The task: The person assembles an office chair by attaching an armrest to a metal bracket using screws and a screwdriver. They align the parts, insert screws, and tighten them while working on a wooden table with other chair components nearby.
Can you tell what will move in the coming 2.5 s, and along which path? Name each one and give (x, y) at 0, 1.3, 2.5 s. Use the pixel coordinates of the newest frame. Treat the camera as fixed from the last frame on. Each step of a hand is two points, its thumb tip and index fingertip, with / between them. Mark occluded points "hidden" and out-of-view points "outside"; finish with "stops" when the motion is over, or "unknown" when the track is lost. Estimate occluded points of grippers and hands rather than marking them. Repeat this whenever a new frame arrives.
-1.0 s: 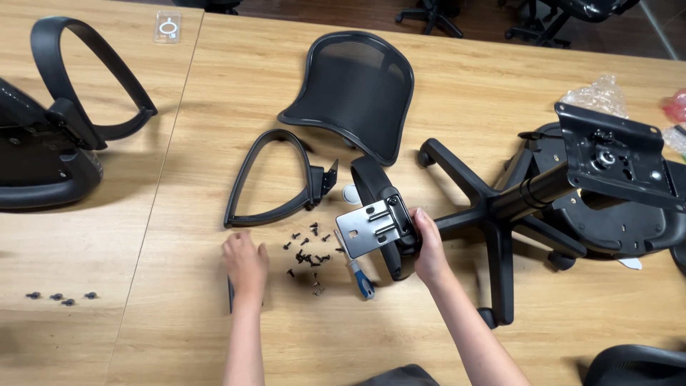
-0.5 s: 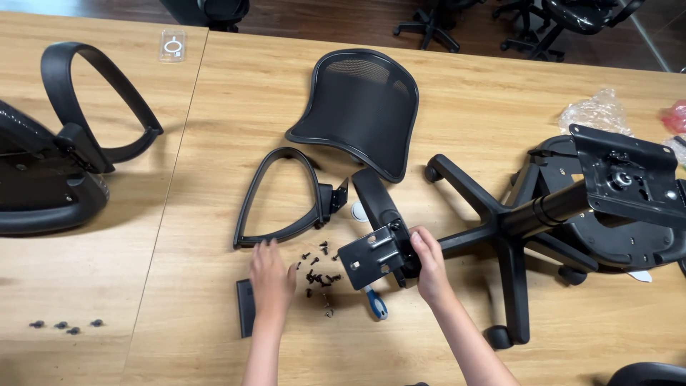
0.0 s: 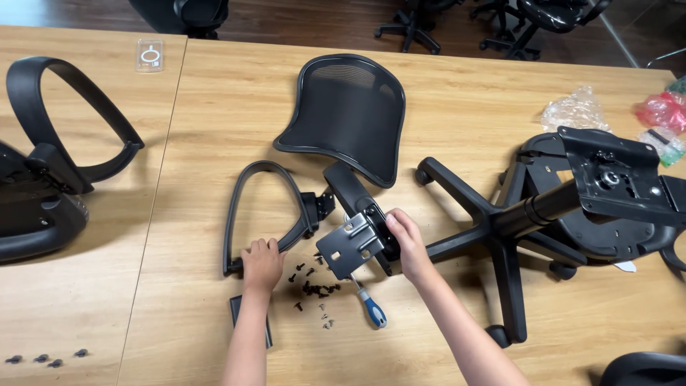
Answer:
black loop armrest with metal bracket: (361, 222) (318, 202) (319, 200)
black loop armrest with metal bracket: (271, 217) (218, 224) (223, 222)
left hand: (285, 252)/(271, 248) (251, 248)/(236, 246) (317, 281)/(306, 266)
right hand: (387, 217)/(381, 228) (282, 230)/(300, 218) (363, 179)/(376, 165)

